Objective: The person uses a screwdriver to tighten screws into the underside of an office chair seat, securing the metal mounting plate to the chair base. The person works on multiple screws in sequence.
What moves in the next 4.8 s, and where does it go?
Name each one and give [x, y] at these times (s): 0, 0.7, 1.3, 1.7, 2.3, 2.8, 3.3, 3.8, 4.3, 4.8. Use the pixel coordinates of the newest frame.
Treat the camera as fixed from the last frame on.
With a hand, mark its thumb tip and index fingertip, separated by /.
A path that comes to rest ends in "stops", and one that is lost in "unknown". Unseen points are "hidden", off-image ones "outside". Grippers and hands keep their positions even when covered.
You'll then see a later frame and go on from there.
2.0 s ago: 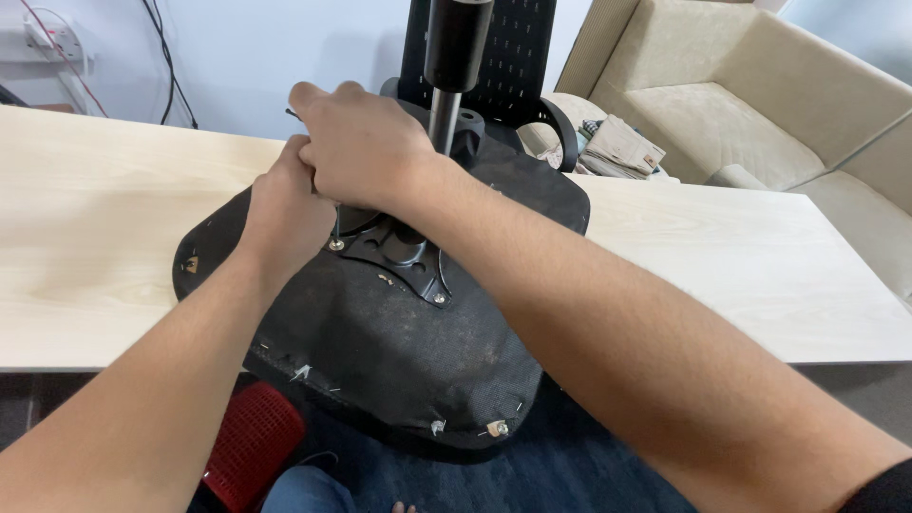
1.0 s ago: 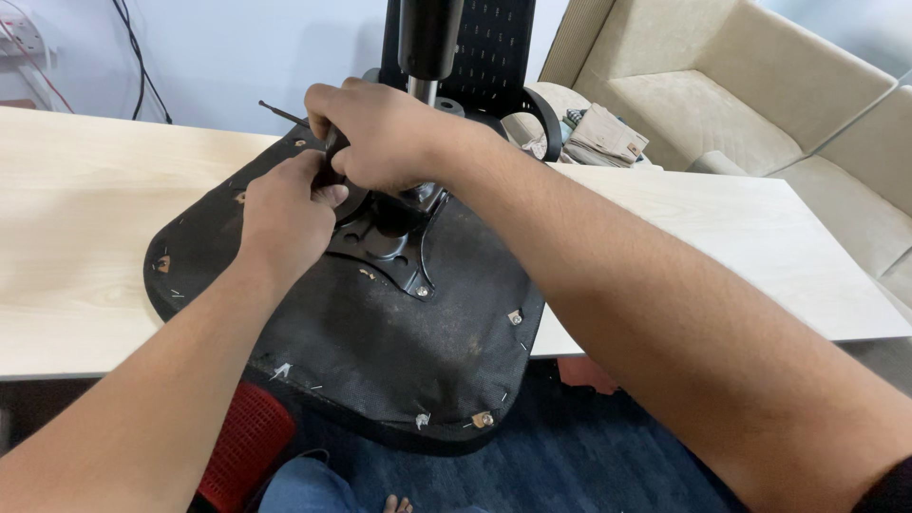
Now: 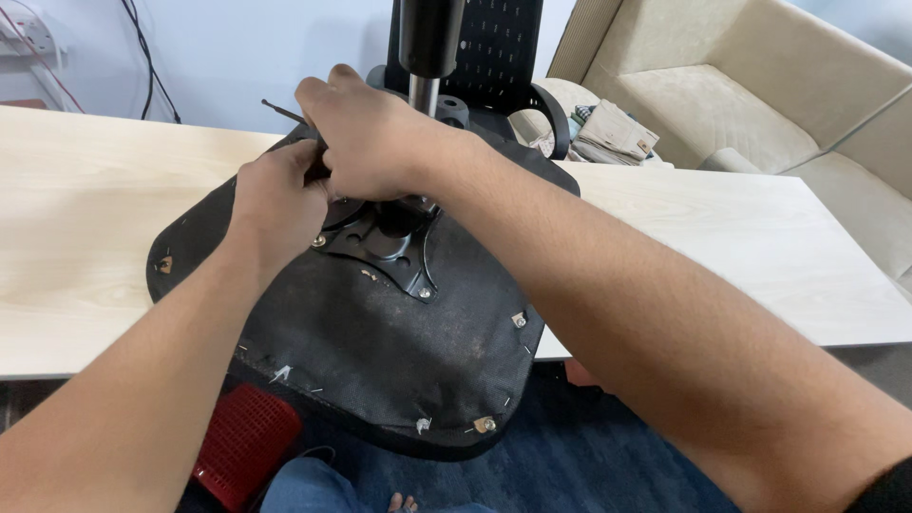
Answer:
black-handled screwdriver: [318, 165] [326, 164] [318, 161] [321, 178] [315, 186] [318, 178] [315, 186] [307, 179] [315, 169] [329, 158]
left hand: [330, 179]/[333, 170] [343, 175]/[348, 149] [340, 186]/[330, 166] [340, 189]/[336, 185] [326, 170]/[323, 166] [335, 180]/[336, 181] [324, 189]/[328, 174] [337, 185]/[326, 174] [344, 181]/[326, 183] [350, 170]/[337, 162]
right hand: [328, 179]/[329, 119] [326, 161]/[322, 129] [323, 175]/[324, 129] [319, 167]/[341, 131] [296, 143]/[314, 110] [310, 141]/[336, 121] [301, 146]/[319, 115] [310, 158]/[302, 111] [332, 160]/[312, 134] [335, 164]/[329, 117]

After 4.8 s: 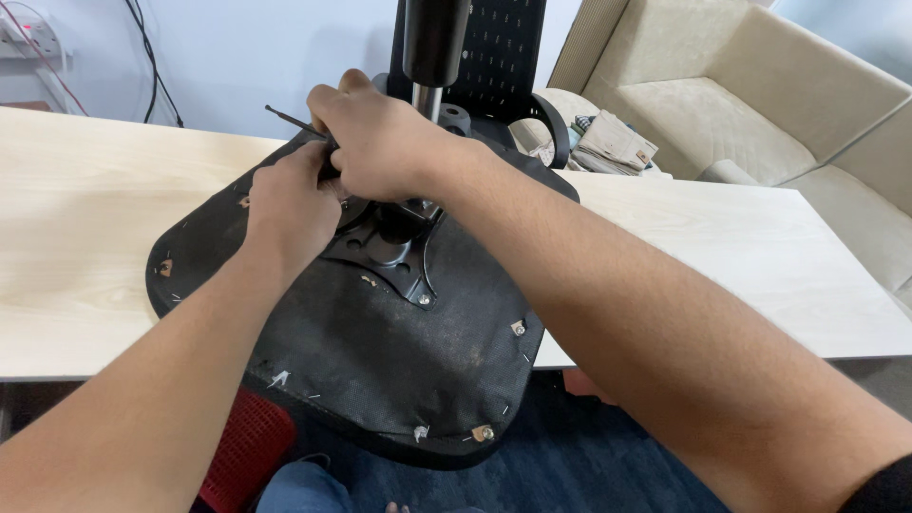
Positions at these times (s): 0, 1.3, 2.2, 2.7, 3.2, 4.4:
black-handled screwdriver: [329, 167] [337, 171] [334, 188] [329, 180] [321, 174] [319, 171]
left hand: [349, 178]/[337, 170] [353, 185]/[338, 159] [357, 192]/[345, 176] [324, 197]/[327, 168] [347, 204]/[327, 177] [329, 184]/[334, 173]
right hand: [335, 173]/[330, 126] [344, 178]/[343, 146] [328, 158]/[353, 142] [309, 146]/[329, 118] [329, 160]/[329, 131] [331, 163]/[316, 132]

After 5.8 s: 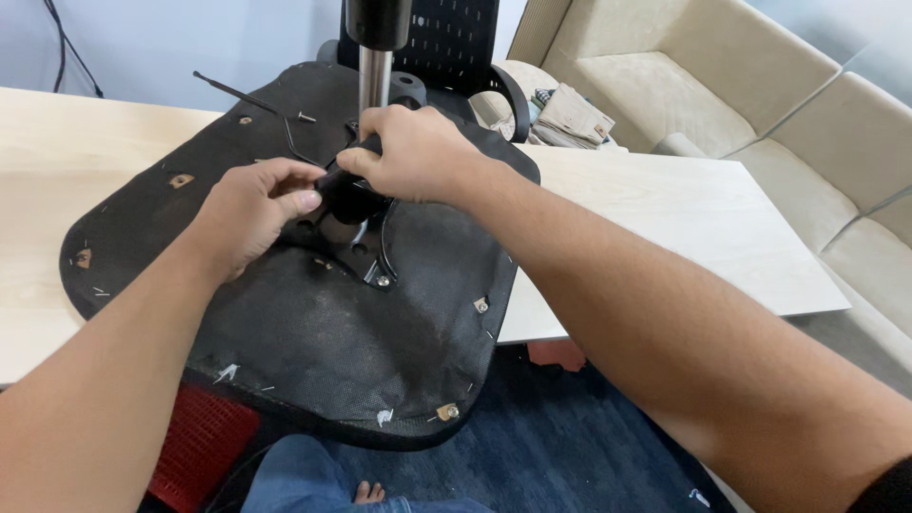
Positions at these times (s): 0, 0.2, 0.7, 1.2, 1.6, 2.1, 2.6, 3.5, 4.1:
black-handled screwdriver: [336, 178] [331, 172] [299, 160] [304, 156] [282, 161] [295, 158] [285, 162] [276, 138] [272, 136]
left hand: [318, 198]/[328, 180] [247, 216]/[268, 202] [239, 246]/[265, 223] [242, 246]/[267, 224] [247, 239]/[266, 227] [244, 238]/[258, 212] [239, 233]/[255, 213] [285, 145]/[283, 129] [307, 164]/[290, 142]
right hand: [344, 162]/[373, 156] [344, 148]/[372, 124] [303, 136]/[309, 119] [325, 134]/[308, 107] [276, 143]/[281, 118] [315, 133]/[298, 97] [281, 129]/[308, 112] [284, 123]/[282, 94] [292, 132]/[283, 93]

